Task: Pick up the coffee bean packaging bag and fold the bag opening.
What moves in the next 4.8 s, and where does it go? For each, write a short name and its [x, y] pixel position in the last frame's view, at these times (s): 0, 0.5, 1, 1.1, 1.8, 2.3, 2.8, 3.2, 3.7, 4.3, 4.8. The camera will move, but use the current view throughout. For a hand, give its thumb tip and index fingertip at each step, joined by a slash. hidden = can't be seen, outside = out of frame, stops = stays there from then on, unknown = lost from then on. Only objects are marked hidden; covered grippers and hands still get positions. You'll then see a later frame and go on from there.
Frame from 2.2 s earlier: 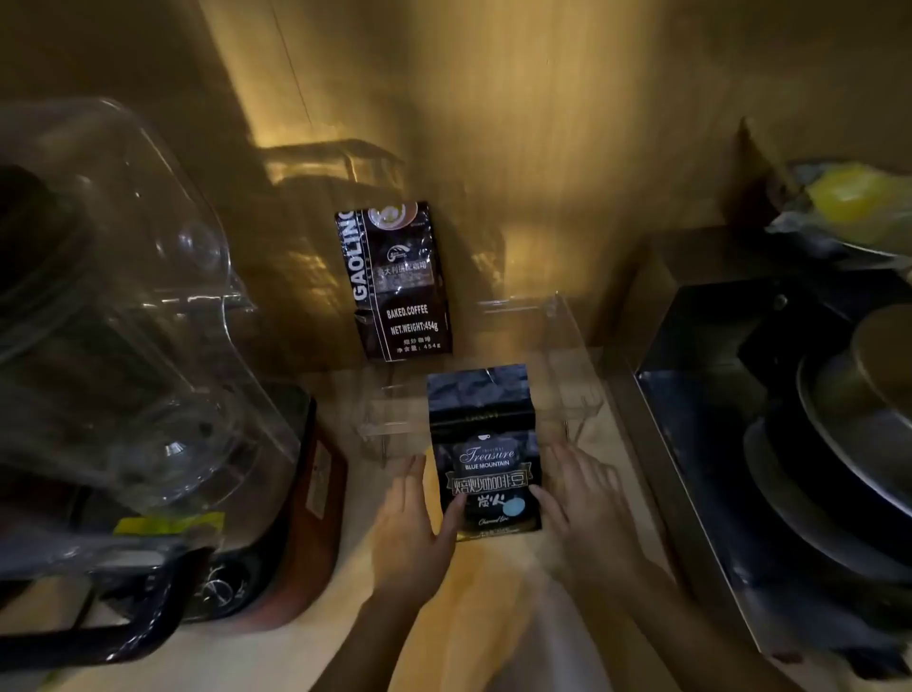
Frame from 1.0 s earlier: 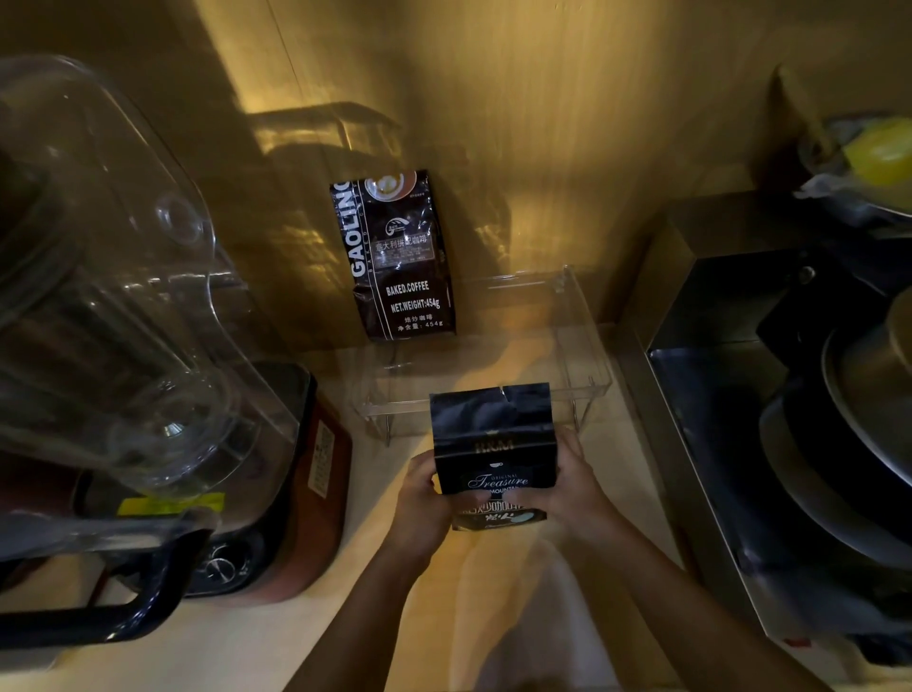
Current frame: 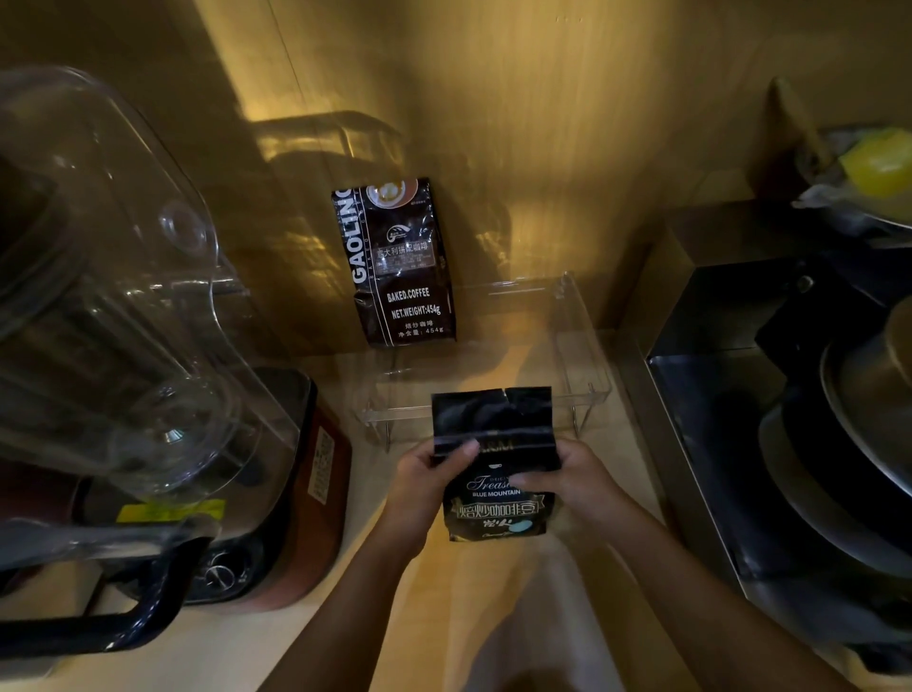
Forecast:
black Treasure coffee bean bag: [494, 464] [491, 465] [493, 471] [493, 473] [498, 469] [493, 473] [497, 476] [492, 481] [489, 484] [485, 495] [490, 520]
left hand: [475, 451]/[480, 444] [484, 491]/[481, 465] [485, 479]/[482, 460] [480, 487]/[480, 463] [477, 517]/[460, 466] [442, 499]/[444, 507] [464, 507]/[453, 515] [467, 511]/[455, 462] [463, 468]/[441, 441] [474, 473]/[471, 458] [481, 472]/[492, 470]
right hand: [508, 483]/[508, 448] [520, 475]/[518, 459] [511, 456]/[509, 455] [515, 457]/[510, 460] [504, 490]/[504, 463] [505, 488]/[506, 465] [506, 491]/[505, 464] [503, 494]/[502, 466] [511, 471]/[515, 445] [506, 472]/[504, 458] [508, 475]/[506, 473]

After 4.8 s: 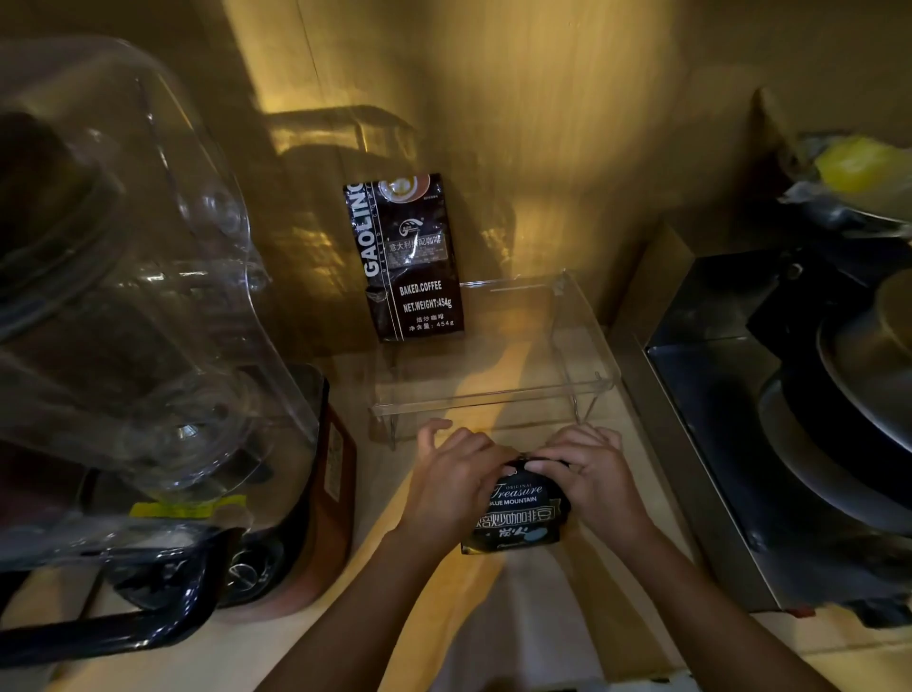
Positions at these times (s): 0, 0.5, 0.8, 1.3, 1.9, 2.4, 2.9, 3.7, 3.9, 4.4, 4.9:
black Treasure coffee bean bag: [514, 504] [518, 508] [516, 504] [519, 501] [520, 504] [526, 507] [526, 507] [507, 498] [505, 495] [497, 495] [480, 503]
left hand: [506, 456]/[513, 455] [505, 457]/[512, 463] [508, 448]/[511, 456] [510, 440]/[512, 449] [513, 444]/[517, 448] [531, 444]/[535, 448] [550, 453]/[550, 447] [482, 445]/[476, 449] [475, 450]/[454, 458] [469, 452]/[450, 461] [444, 452]/[437, 460]
right hand: [527, 461]/[526, 458] [539, 448]/[533, 460] [534, 447]/[553, 462] [554, 436]/[567, 457] [548, 458]/[548, 454] [547, 458]/[550, 454] [560, 455]/[561, 452] [556, 451]/[560, 454] [555, 445]/[558, 449] [494, 451]/[490, 446] [471, 450]/[469, 454]

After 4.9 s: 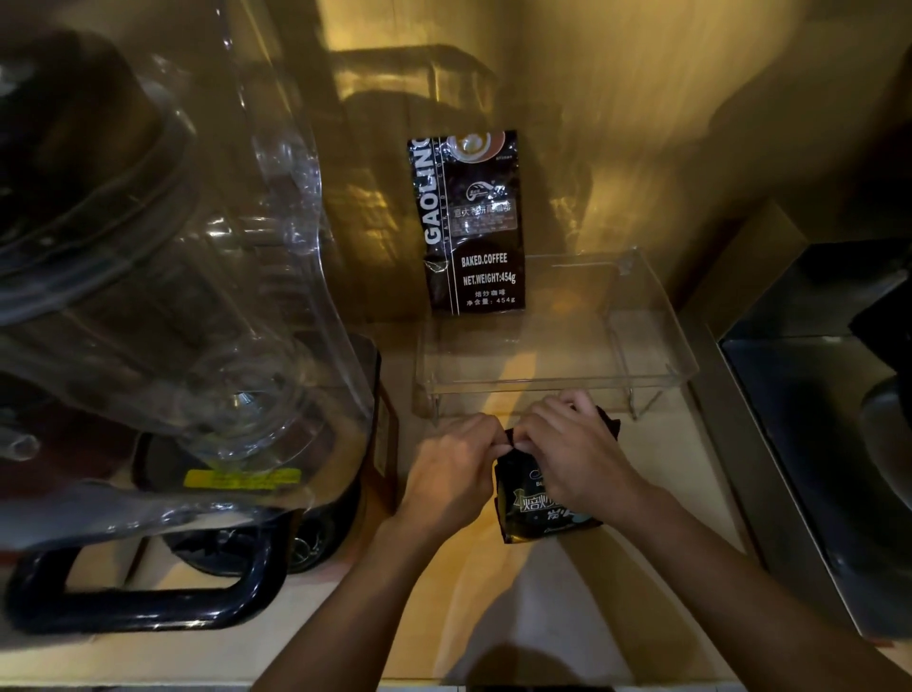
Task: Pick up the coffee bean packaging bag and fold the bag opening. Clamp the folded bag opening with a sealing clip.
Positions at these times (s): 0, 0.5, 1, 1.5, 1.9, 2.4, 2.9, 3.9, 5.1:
black Treasure coffee bean bag: [539, 497] [554, 477] [561, 484] [576, 489] [573, 483] [571, 490] [578, 498] [585, 505] [580, 499]
light blue sealing clip: [689, 516] [689, 516] [689, 516] [689, 516] [687, 498] [733, 463] [722, 475] [741, 498] [737, 469]
left hand: [503, 439]/[494, 448] [500, 436]/[495, 445] [564, 428]/[566, 420] [589, 426]/[593, 430] [575, 416]/[590, 418] [605, 432]/[604, 424] [603, 435]/[605, 432] [594, 440]/[594, 448] [576, 447]/[594, 441]
right hand: [529, 439]/[528, 443] [605, 417]/[611, 430] [602, 425]/[611, 437] [656, 458]/[658, 465] [656, 518]/[663, 510] [656, 468]/[659, 464] [654, 487]/[643, 462] [651, 485]/[653, 470] [654, 479]/[650, 449]

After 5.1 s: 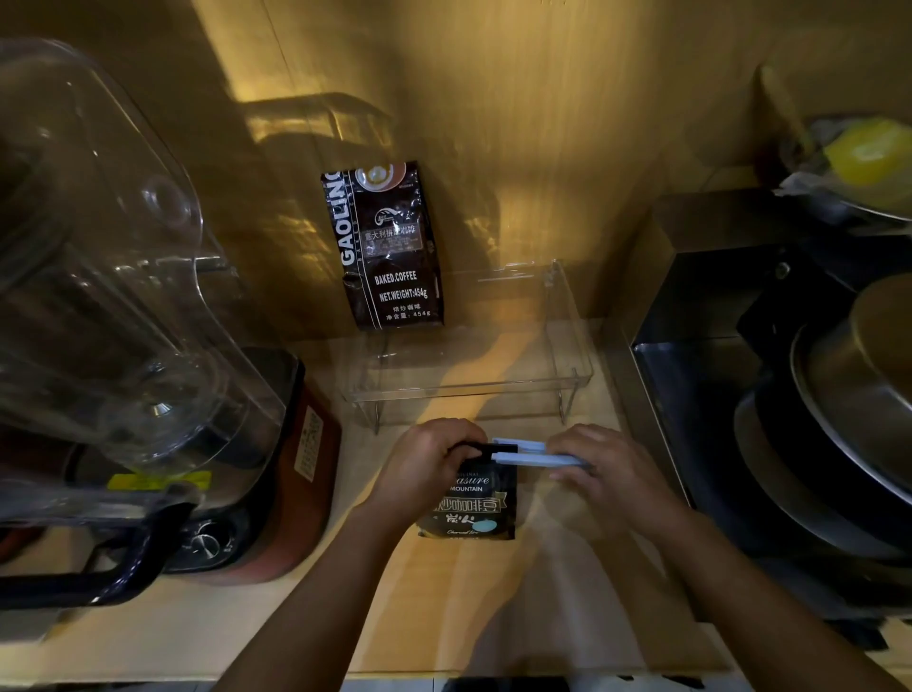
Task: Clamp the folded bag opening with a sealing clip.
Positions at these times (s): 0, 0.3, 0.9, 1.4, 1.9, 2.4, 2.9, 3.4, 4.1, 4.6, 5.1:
light blue sealing clip: [544, 455] [543, 454] [503, 451] [522, 455] [488, 454] [485, 458] [484, 456] [481, 453] [463, 453] stops
left hand: [472, 447]/[488, 441] [479, 438]/[483, 443] [484, 450]/[482, 451] [482, 445]/[482, 448] [475, 453]/[479, 452] [478, 457]/[486, 455] [482, 445]/[486, 450] [480, 441]/[486, 447] [453, 435]/[457, 436] [462, 431]/[460, 436] [461, 447]/[460, 433]
right hand: [550, 476]/[546, 448] [544, 473]/[548, 451] [498, 465]/[507, 437] [546, 469]/[548, 455] [503, 465]/[504, 449] [491, 471]/[493, 447] [494, 466]/[504, 445] [487, 463]/[493, 443] stops

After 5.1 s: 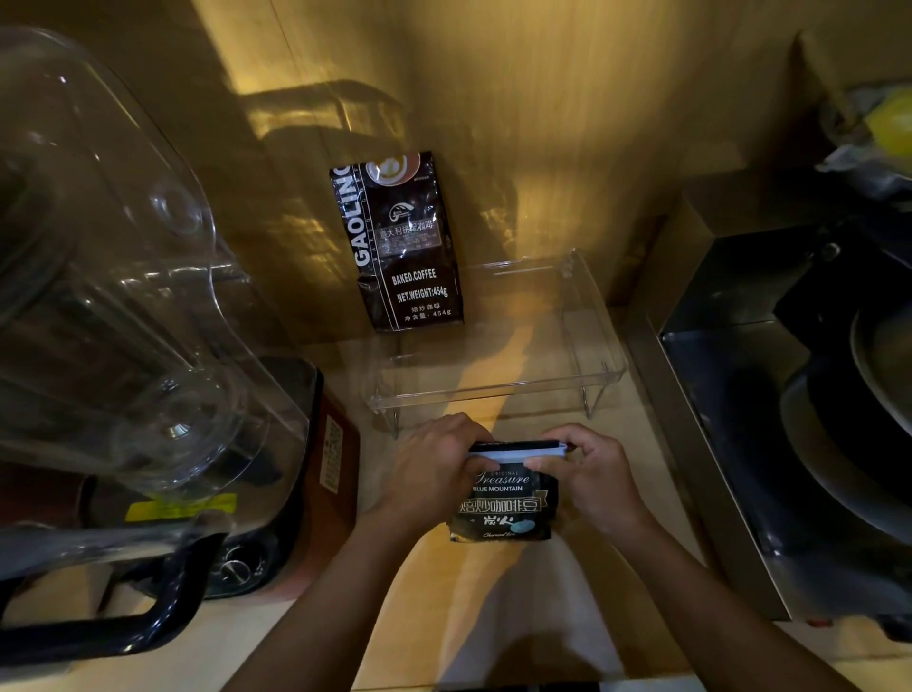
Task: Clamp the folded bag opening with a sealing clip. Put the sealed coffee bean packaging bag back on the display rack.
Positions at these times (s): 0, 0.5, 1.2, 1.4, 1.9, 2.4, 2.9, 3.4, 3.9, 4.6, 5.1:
black Treasure coffee bean bag: [504, 494] [511, 496] [500, 500] [500, 503] [496, 502] [493, 503] [487, 507] [483, 511] [488, 509] [504, 492] [513, 482]
light blue sealing clip: [502, 454] [509, 459] [496, 462] [492, 465] [490, 466] [488, 464] [485, 469] [484, 471] [488, 470] [499, 455] [506, 441]
left hand: [496, 452]/[493, 437] [490, 453]/[489, 442] [475, 460]/[469, 448] [479, 465]/[471, 454] [461, 473]/[447, 461] [459, 472]/[445, 464] [459, 477]/[444, 474] [465, 479]/[450, 477] [465, 481]/[452, 466] [492, 525]/[462, 457] [499, 539]/[474, 475]
right hand: [528, 462]/[535, 445] [518, 463]/[524, 454] [519, 460]/[521, 444] [502, 466]/[510, 452] [504, 466]/[508, 446] [497, 460]/[499, 437] [502, 485]/[505, 471] [489, 485]/[488, 473] [480, 484]/[485, 443] [530, 532]/[529, 452] [529, 543]/[526, 470]

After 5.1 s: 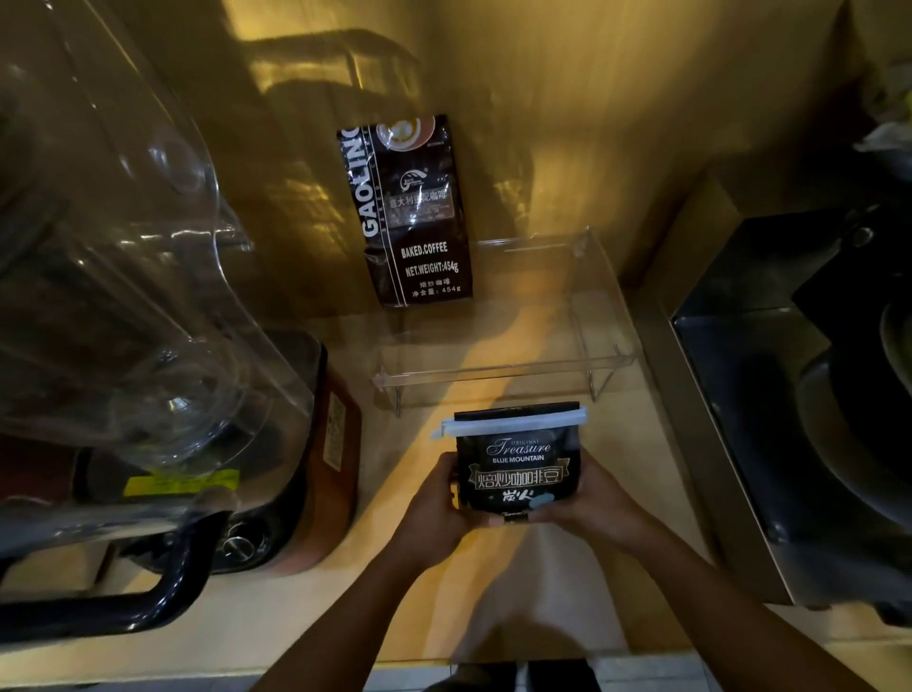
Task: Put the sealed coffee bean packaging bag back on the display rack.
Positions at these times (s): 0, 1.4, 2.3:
black Treasure coffee bean bag: [519, 464] [551, 249] [542, 201]
light blue sealing clip: [513, 422] [547, 190] [538, 146]
left hand: [504, 520]/[480, 455] [518, 313]/[499, 253] [535, 236]/[496, 209]
right hand: [533, 524]/[532, 451] [561, 311]/[590, 255] [562, 265]/[578, 237]

